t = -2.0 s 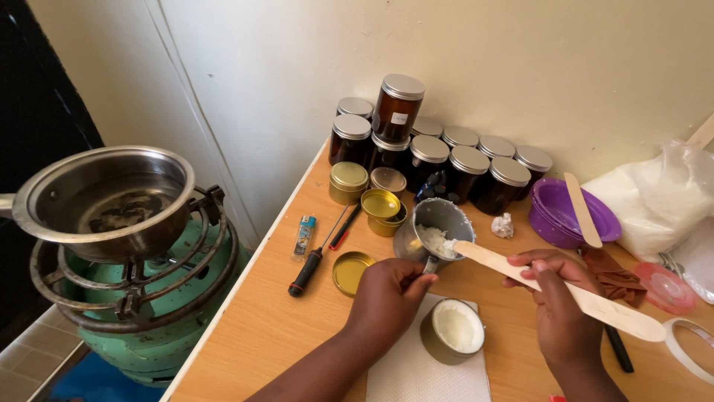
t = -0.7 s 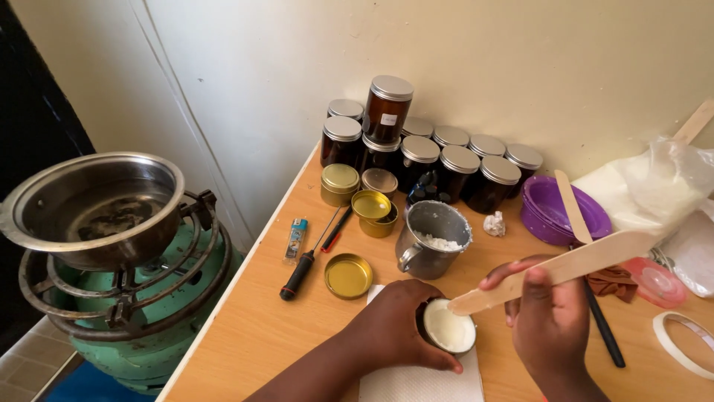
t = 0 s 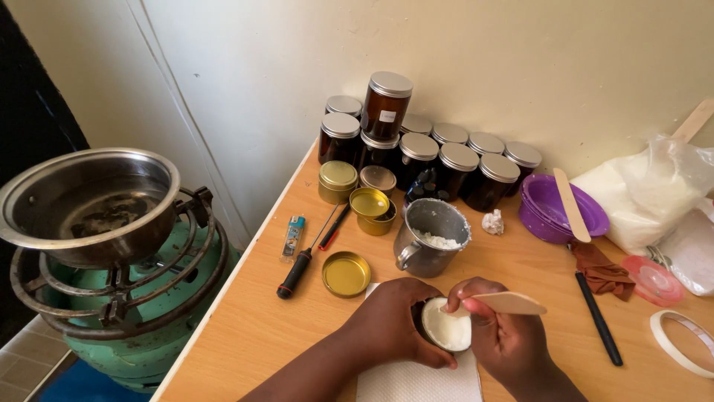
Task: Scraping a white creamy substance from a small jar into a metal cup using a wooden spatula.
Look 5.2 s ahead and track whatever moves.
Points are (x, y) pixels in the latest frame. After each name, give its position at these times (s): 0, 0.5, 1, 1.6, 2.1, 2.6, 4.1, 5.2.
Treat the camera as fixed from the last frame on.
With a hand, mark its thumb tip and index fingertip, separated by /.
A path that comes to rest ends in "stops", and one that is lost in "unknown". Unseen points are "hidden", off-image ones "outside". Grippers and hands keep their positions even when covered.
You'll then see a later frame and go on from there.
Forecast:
wooden spatula: (494, 304) (500, 281) (512, 272) (538, 311) (500, 334) (515, 308) (547, 282) (488, 320)
left hand: (453, 369)/(444, 317) (452, 368)/(440, 323) (454, 371)/(453, 313) (450, 369)/(447, 301) (446, 368)/(443, 312) (447, 368)/(447, 313) (431, 360)/(440, 284) (441, 365)/(443, 323)
right hand: (475, 300)/(462, 297) (484, 282)/(469, 288) (510, 266)/(491, 274) (507, 306)/(491, 301) (474, 319)/(468, 316) (489, 301)/(474, 297) (524, 279)/(509, 284) (466, 316)/(456, 317)

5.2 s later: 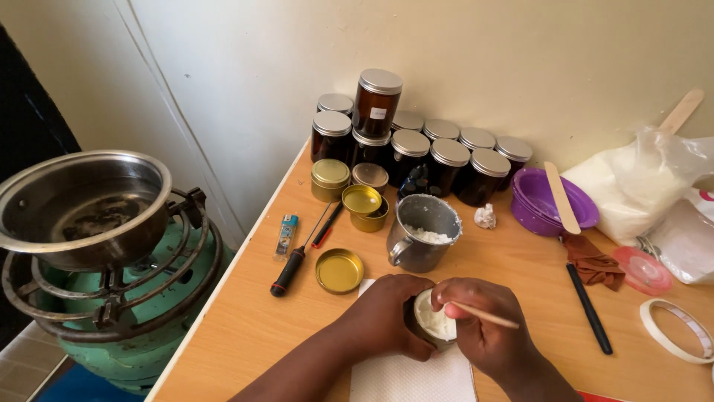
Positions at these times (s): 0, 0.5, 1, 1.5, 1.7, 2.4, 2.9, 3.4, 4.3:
wooden spatula: (475, 312) (490, 262) (526, 266) (513, 311) (498, 327) (500, 299) (492, 279) (485, 255) (491, 323)
left hand: (432, 357)/(434, 316) (429, 355)/(432, 317) (418, 350)/(434, 272) (435, 364)/(441, 303) (434, 362)/(437, 305) (432, 361)/(437, 305) (432, 363)/(436, 300) (434, 363)/(435, 309) (431, 360)/(432, 299)
right hand: (454, 308)/(445, 309) (474, 262)/(461, 270) (506, 266)/(491, 273) (485, 306)/(465, 296) (464, 314)/(461, 310) (474, 295)/(459, 292) (469, 280)/(458, 286) (481, 249)/(463, 262) (465, 314)/(461, 308)

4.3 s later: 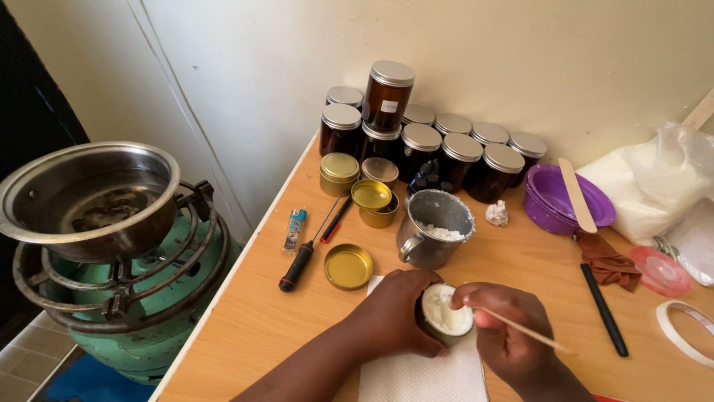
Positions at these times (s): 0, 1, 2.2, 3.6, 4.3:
wooden spatula: (509, 324) (539, 269) (524, 306) (508, 257) (527, 262)
left hand: (443, 360)/(444, 297) (430, 355)/(445, 275) (446, 358)/(443, 287) (450, 350)/(447, 285) (467, 366)/(441, 327)
right hand: (480, 314)/(477, 308) (521, 269)/(502, 277) (495, 302)/(478, 295) (508, 243)/(488, 261) (534, 247)/(522, 249)

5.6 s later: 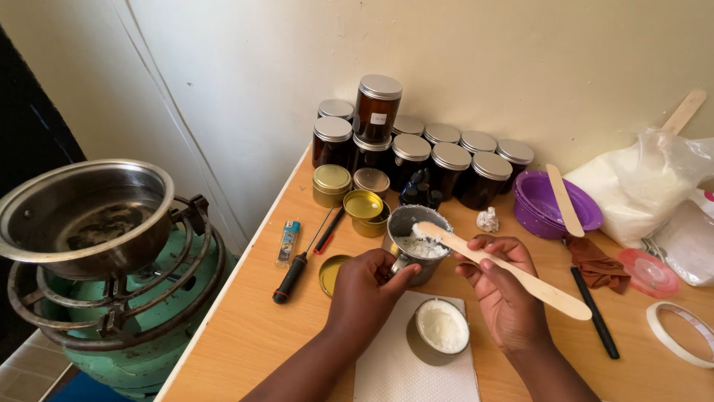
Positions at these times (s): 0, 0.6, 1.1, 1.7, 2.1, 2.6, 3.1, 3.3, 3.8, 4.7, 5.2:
wooden spatula: (502, 269) (512, 270) (546, 273) (525, 247) (481, 250) (515, 251) (560, 243) (559, 245) (535, 266) (537, 279) (500, 261)
metal cup with handle: (417, 242) (417, 244) (417, 245) (415, 244) (414, 244) (416, 244) (415, 244) (418, 245) (425, 245) stops
left hand: (417, 267)/(388, 284) (415, 266)/(382, 287) (415, 266)/(378, 287) (418, 269)/(381, 287) (420, 271)/(382, 289) (417, 268)/(380, 287) (419, 267)/(384, 289) (414, 265)/(387, 289) (419, 271)/(385, 289) (429, 282)/(402, 301) (422, 275)/(398, 292)
right hand: (484, 263)/(490, 253) (497, 268)/(498, 267) (536, 274)/(536, 273) (546, 238)/(515, 233) (492, 244)/(470, 235) (519, 242)/(499, 239) (569, 232)/(548, 229) (559, 240)/(543, 227) (524, 259)/(510, 242) (527, 266)/(508, 270) (481, 259)/(471, 244)

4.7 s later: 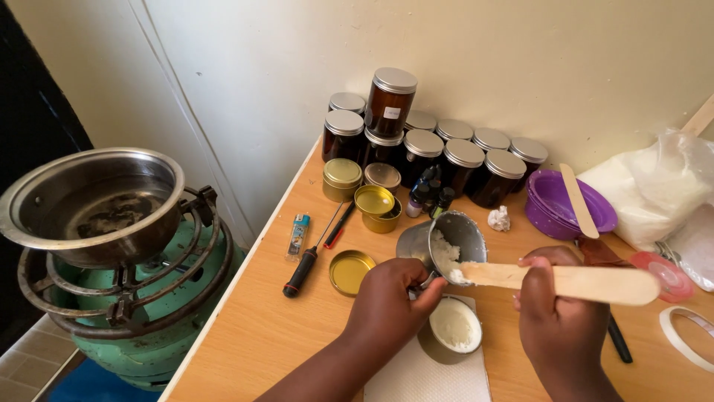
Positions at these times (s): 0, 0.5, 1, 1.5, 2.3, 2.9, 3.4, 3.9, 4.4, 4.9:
wooden spatula: (554, 280) (515, 261) (515, 258) (574, 258) (570, 282) (550, 255) (590, 268) (548, 273) (551, 266) (545, 240)
metal cup with handle: (444, 249) (441, 245) (433, 240) (428, 240) (435, 237) stops
left hand: (441, 280)/(413, 298) (434, 273)/(409, 290) (424, 263)/(398, 284) (417, 254)/(392, 281) (419, 259)/(413, 267) (417, 258)/(412, 267) (415, 255)/(410, 265) (413, 255)/(409, 240) (402, 253)/(407, 242) (456, 298)/(426, 291)
right hand: (544, 266)/(523, 270) (496, 258)/(484, 243) (530, 251)/(514, 249) (586, 256)/(581, 254) (561, 270)/(552, 267) (555, 250)/(543, 246) (584, 261)/(570, 256) (545, 264)/(532, 258) (551, 257)/(535, 250) (575, 238)/(540, 225)

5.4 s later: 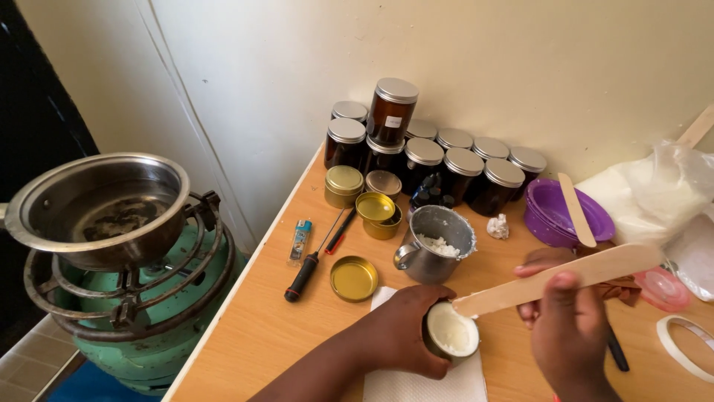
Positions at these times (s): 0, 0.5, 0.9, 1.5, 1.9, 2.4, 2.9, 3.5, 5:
wooden spatula: (556, 280) (525, 318) (536, 299) (536, 312) (496, 346) (506, 296) (514, 287) (514, 282) (543, 307)
left hand: (444, 365)/(457, 307) (445, 367)/(453, 315) (444, 367)/(452, 317) (443, 367)/(452, 316) (443, 369)/(452, 323) (443, 367)/(453, 317) stops
right hand: (567, 274)/(524, 280) (508, 317)/(488, 303) (523, 296)/(501, 291) (528, 312)/(499, 304) (478, 340)/(460, 321) (501, 293)/(476, 292) (511, 277)/(490, 286) (519, 267)/(496, 282) (533, 305)/(506, 302)

